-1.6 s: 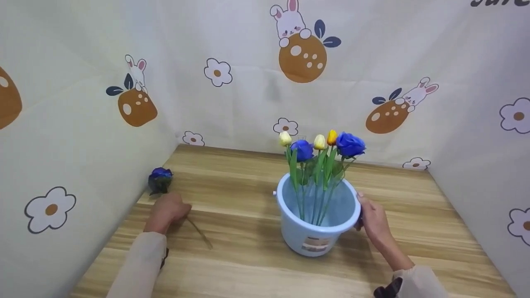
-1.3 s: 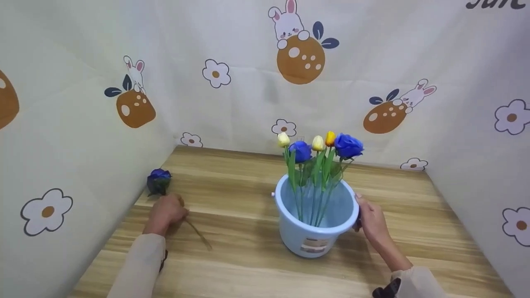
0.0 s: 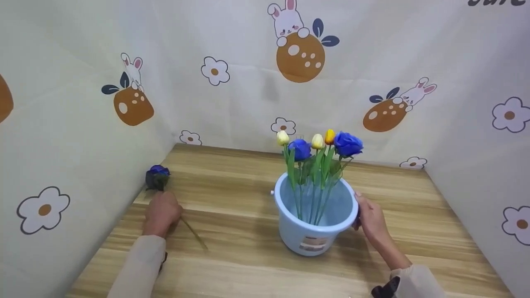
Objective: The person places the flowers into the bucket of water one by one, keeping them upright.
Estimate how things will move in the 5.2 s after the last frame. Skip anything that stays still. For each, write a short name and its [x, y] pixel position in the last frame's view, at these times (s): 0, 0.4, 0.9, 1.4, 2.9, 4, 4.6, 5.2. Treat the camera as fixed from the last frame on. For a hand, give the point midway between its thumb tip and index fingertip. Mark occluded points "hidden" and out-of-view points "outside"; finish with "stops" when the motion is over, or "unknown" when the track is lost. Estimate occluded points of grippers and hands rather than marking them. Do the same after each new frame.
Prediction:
blue rose: [162, 191] [172, 189] [187, 161] [207, 138] [261, 133] [269, 170] [267, 168] [273, 164]
left hand: [171, 213] [179, 205] [194, 179] [216, 157] [273, 158] [284, 187] [287, 189] [286, 193]

